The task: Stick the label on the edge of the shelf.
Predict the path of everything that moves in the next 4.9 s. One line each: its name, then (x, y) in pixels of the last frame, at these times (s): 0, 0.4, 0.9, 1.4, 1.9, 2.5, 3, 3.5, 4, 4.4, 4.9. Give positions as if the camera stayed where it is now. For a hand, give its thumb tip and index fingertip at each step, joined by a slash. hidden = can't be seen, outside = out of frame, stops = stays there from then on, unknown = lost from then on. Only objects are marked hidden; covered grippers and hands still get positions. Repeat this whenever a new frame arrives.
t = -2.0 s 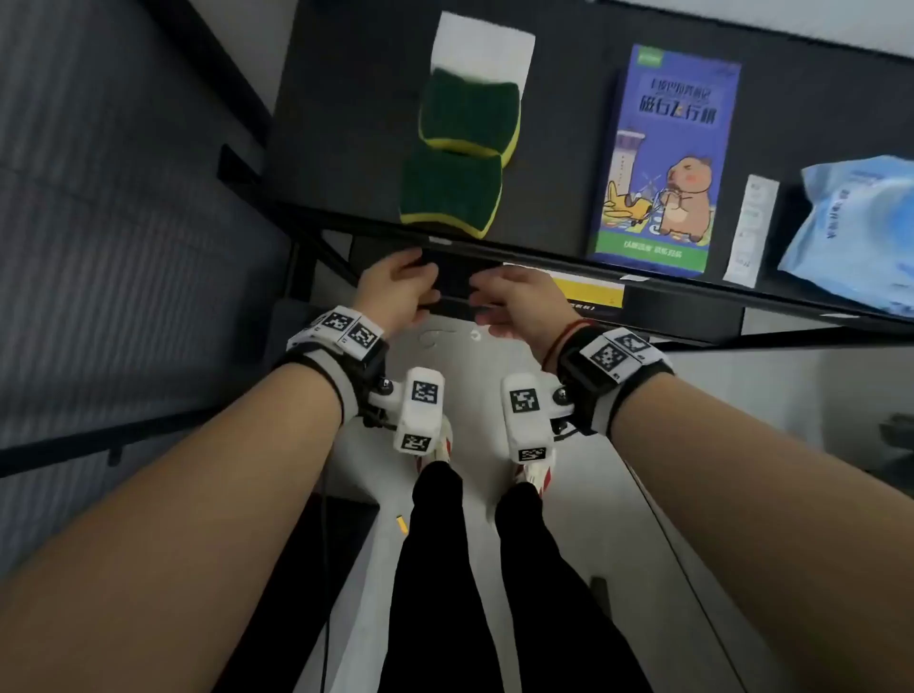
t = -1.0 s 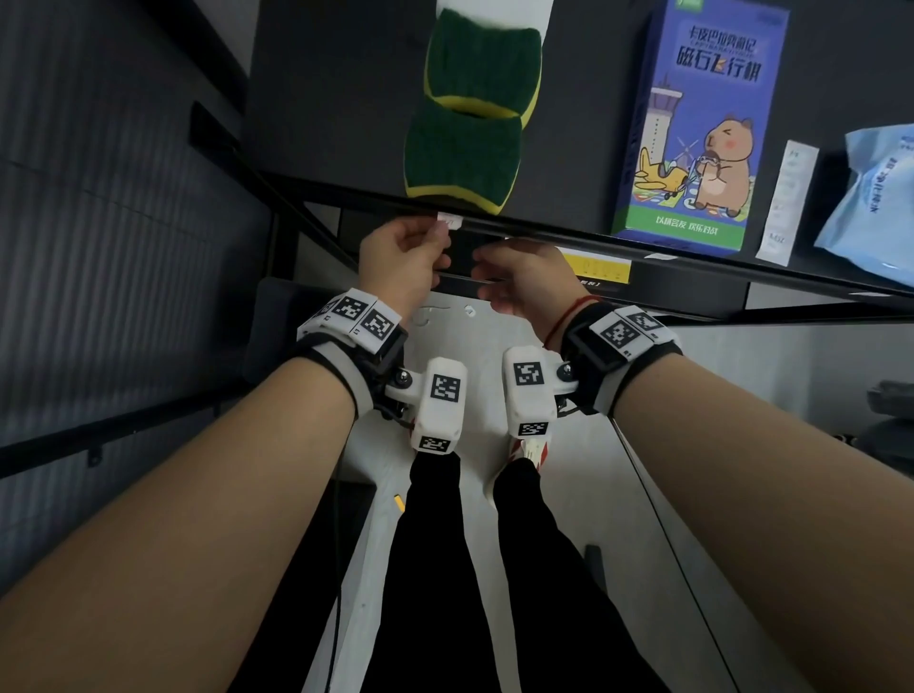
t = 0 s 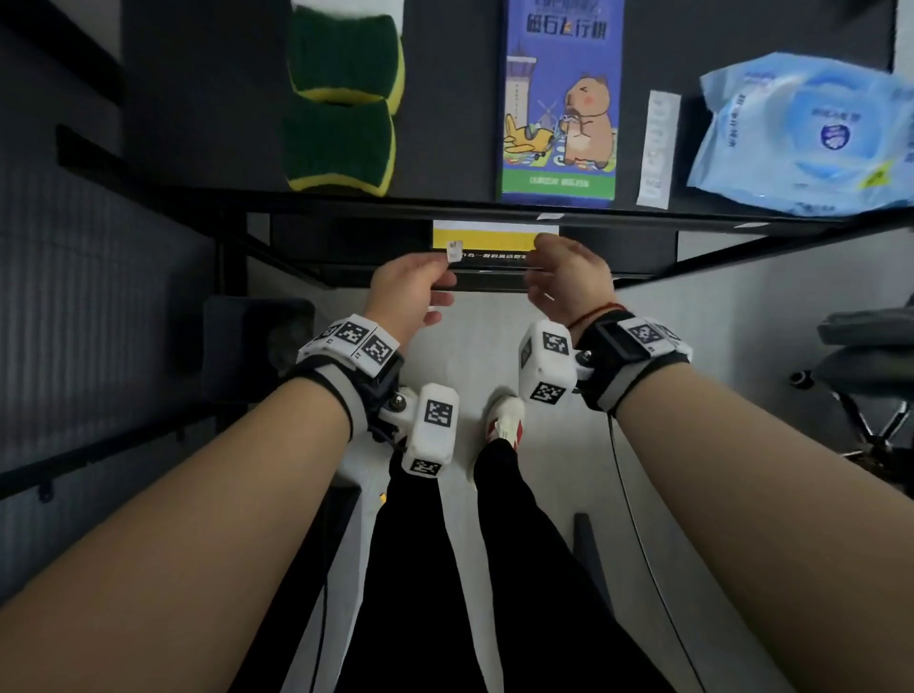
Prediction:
small white label: (456, 251) (483, 246) (496, 228) (533, 235) (611, 258) (630, 256) (609, 251) (504, 300) (432, 304) (456, 266) (459, 254)
small white label: (550, 216) (550, 217) (552, 224) (561, 261) (631, 285) (648, 282) (632, 278) (528, 325) (452, 325) (466, 288) (468, 275)
small white label: (751, 224) (751, 224) (751, 224) (751, 224) (751, 224) (750, 228) (644, 281) (527, 324) (451, 325) (466, 287) (467, 274)
left hand: (443, 256)/(453, 258) (473, 258)/(479, 254) (510, 256)/(498, 238) (555, 268)/(529, 243) (614, 274)/(614, 269) (628, 261)/(630, 262) (637, 298)/(608, 263) (531, 343)/(504, 309) (450, 331)/(434, 312) (448, 277)/(456, 272) (450, 264)/(458, 262)
right hand: (538, 249)/(534, 243) (547, 227)/(556, 224) (548, 232)/(549, 236) (575, 269)/(560, 272) (754, 248)/(769, 239) (752, 237)/(753, 242) (655, 288)/(643, 292) (547, 339)/(539, 343) (502, 313)/(498, 307) (490, 276)/(487, 276) (487, 282)/(495, 274)

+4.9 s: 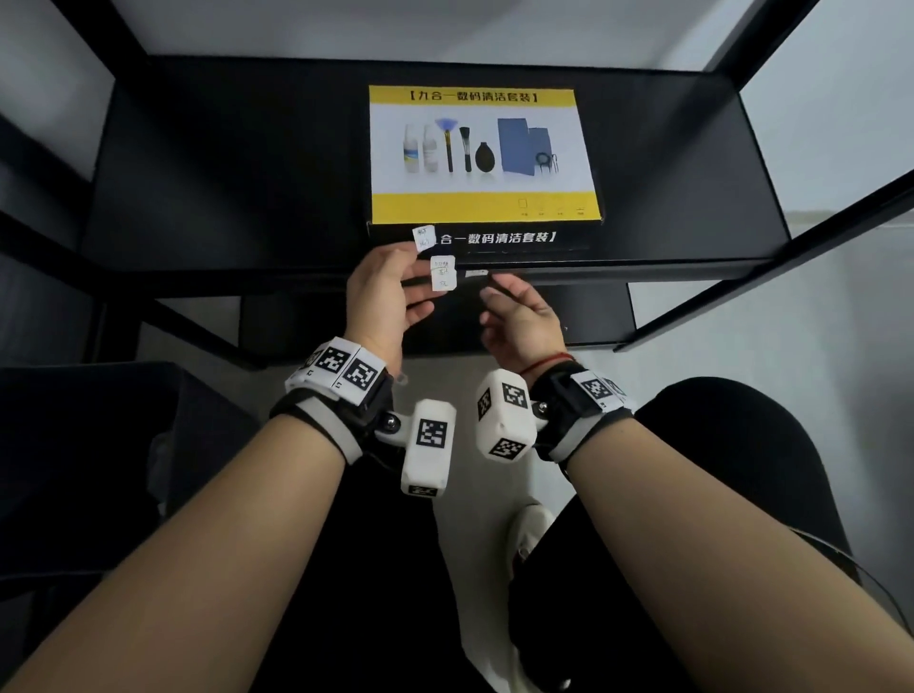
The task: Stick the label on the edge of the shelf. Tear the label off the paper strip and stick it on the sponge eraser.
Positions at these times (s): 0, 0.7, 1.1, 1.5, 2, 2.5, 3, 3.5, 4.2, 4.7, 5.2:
small white label: (424, 237) (414, 228) (418, 216) (415, 224) (379, 213) (131, 294) (55, 491) (38, 471) (79, 458) (88, 464) hidden
small white label: (476, 273) (458, 261) (441, 249) (437, 233) (384, 212) hidden hidden hidden hidden hidden hidden
left hand: (408, 253)/(422, 248) (399, 241)/(414, 235) (398, 228)/(421, 226) (396, 225)/(418, 223) (350, 212)/(373, 223) (136, 307)/(113, 291) (33, 470)/(56, 490) (24, 464)/(4, 470) (66, 437)/(72, 460) (86, 452)/(70, 459) (45, 390)/(58, 407)
right hand: (481, 298)/(493, 282) (459, 273)/(469, 277) (433, 250)/(456, 250) (448, 243)/(453, 243) (390, 225)/(399, 215) (146, 296)/(145, 262) (83, 376)/(78, 346) (84, 393)/(82, 372) (156, 382)/(151, 371) (151, 389)/(148, 379) (156, 377)/(151, 371)

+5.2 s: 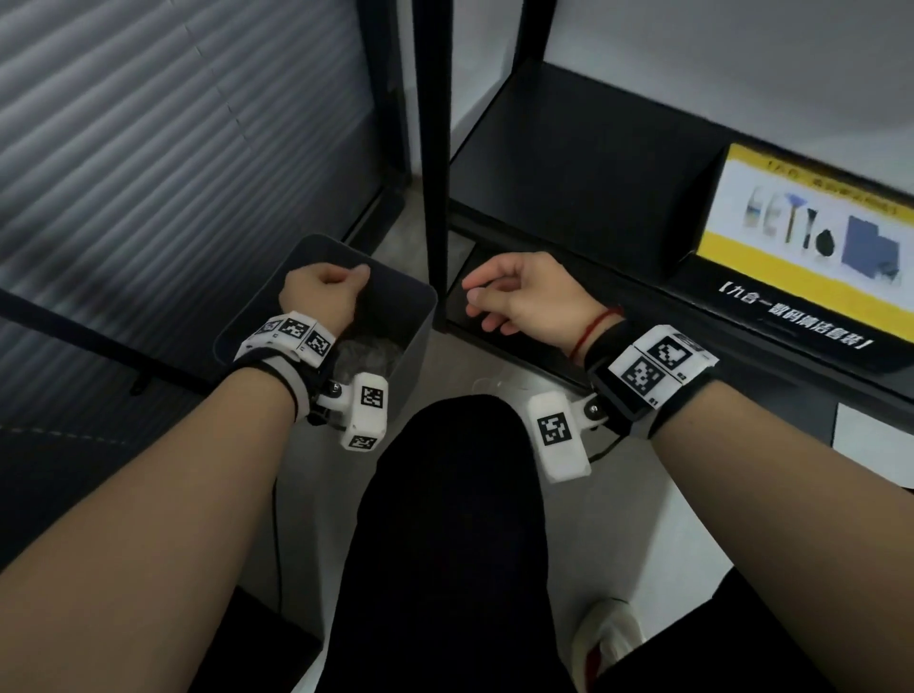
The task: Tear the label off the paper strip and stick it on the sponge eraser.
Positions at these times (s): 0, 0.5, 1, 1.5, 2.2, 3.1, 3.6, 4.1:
white paper label strip: hidden hidden hidden hidden hidden outside (801, 158) (706, 149)
white handwritten label: hidden hidden hidden hidden hidden outside (801, 103) (714, 100)
left hand: (367, 265)/(363, 281) outside/(783, 11) outside outside unknown
right hand: (471, 293)/(465, 287) (743, 105)/(736, 117) outside outside unknown

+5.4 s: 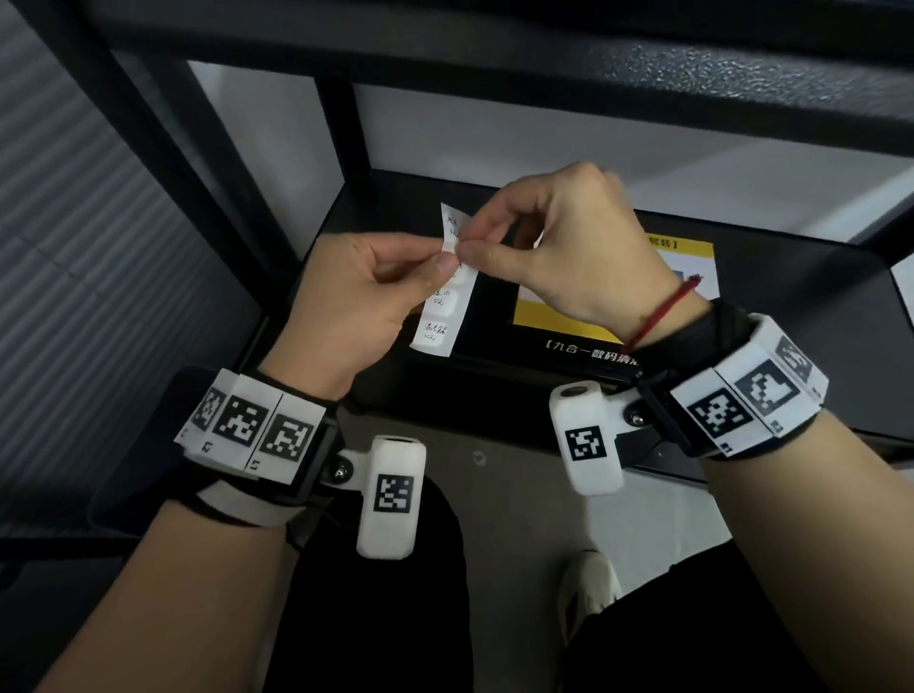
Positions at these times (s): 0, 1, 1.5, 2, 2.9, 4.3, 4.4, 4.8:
white paper label strip: (447, 283) (430, 304) (419, 304) (426, 294) (404, 281) (349, 81) (353, 90) (389, 114)
white handwritten label: (453, 224) hidden hidden (411, 232) (396, 215) outside stops
left hand: (449, 261)/(456, 241) (435, 268)/(442, 262) (420, 272)/(411, 244) (414, 262)/(429, 246) (391, 249)/(407, 222) outside/(357, 1) outside/(362, 2) outside/(384, 16)
right hand: (459, 243)/(468, 244) (440, 248)/(438, 254) (439, 229)/(440, 240) (421, 221)/(427, 232) (416, 203)/(419, 216) outside/(428, 33) outside/(426, 32) outside/(417, 28)

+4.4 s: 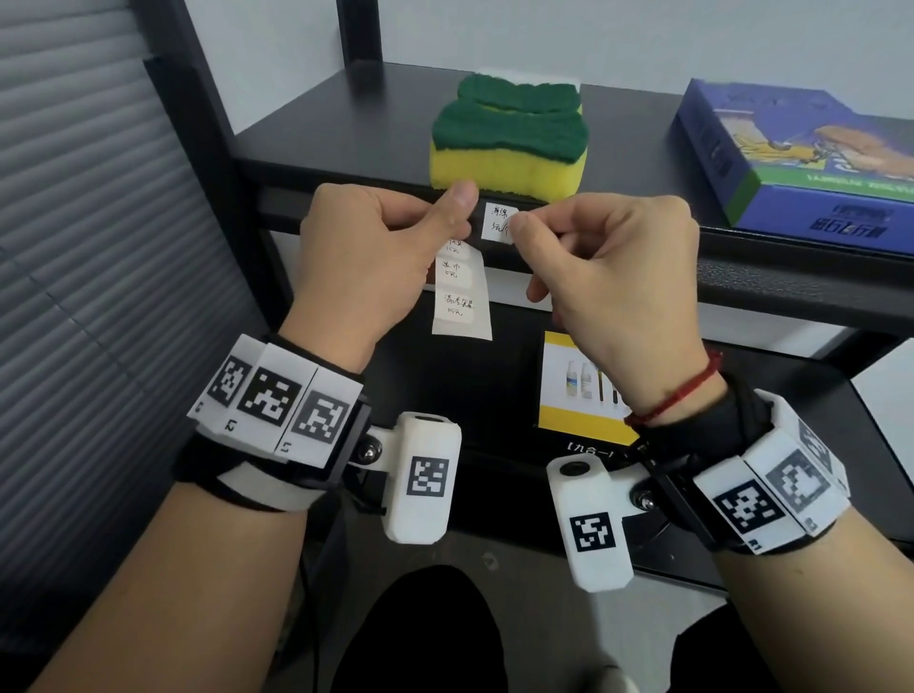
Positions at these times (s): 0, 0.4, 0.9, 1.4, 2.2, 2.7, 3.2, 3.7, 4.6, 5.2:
white paper label strip: (460, 273) (477, 283) (467, 286) (468, 286) (470, 281) (469, 280) (467, 280) (462, 279) (442, 278) (440, 288)
left hand: (475, 179)/(473, 224) (485, 216)/(477, 224) (487, 209)/(477, 223) (485, 212)/(477, 218) (488, 204)/(475, 218) (487, 197)/(474, 214) (486, 197)/(476, 216) (489, 194)/(474, 215) (481, 191)/(458, 223) (486, 216)/(462, 222)
right hand: (525, 207)/(515, 244) (518, 204)/(509, 241) (521, 201)/(512, 246) (520, 197)/(512, 237) (519, 195)/(513, 238) (519, 187)/(516, 231) (518, 190)/(518, 239) (519, 184)/(534, 241) (531, 197)/(537, 250) (518, 209)/(540, 256)

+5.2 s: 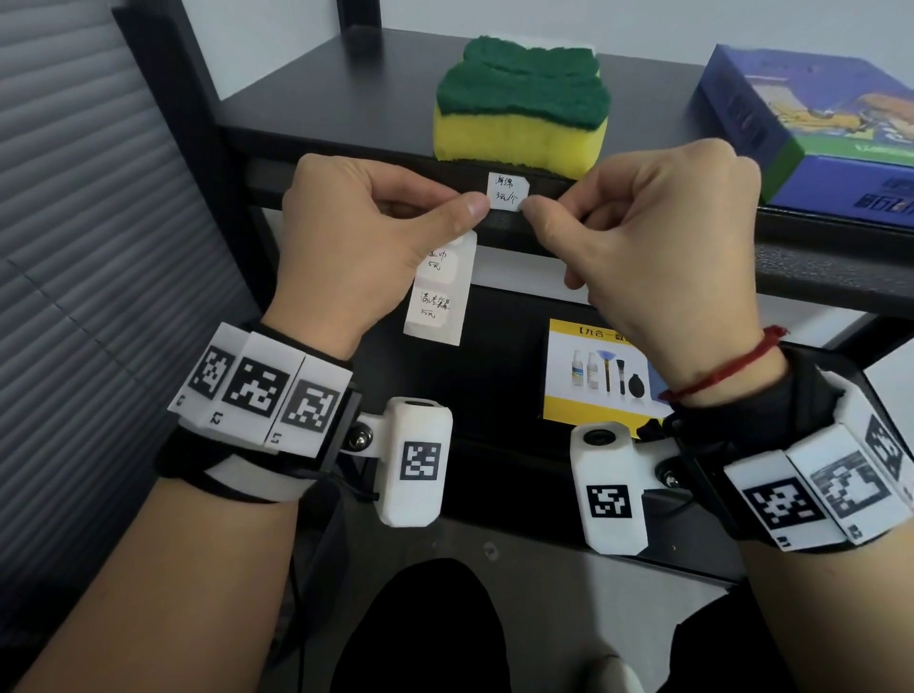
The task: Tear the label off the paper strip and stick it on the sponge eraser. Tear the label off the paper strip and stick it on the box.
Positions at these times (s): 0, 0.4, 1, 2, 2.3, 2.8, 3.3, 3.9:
white paper label strip: (444, 273) (442, 272) (445, 265) (449, 259) (463, 311) (567, 433) (591, 417) (595, 426)
left hand: (496, 192)/(469, 199) (491, 187)/(466, 198) (496, 168)/(465, 198) (497, 162)/(464, 192) (516, 220)/(496, 234) (583, 420)/(600, 391) (584, 419)/(564, 377) (595, 416)/(599, 383)
right hand: (532, 184)/(554, 238) (529, 178)/(552, 232) (535, 177)/(557, 234) (537, 165)/(552, 225) (553, 182)/(568, 242) (588, 382)/(597, 409) (601, 382)/(637, 387) (590, 405)/(593, 383)

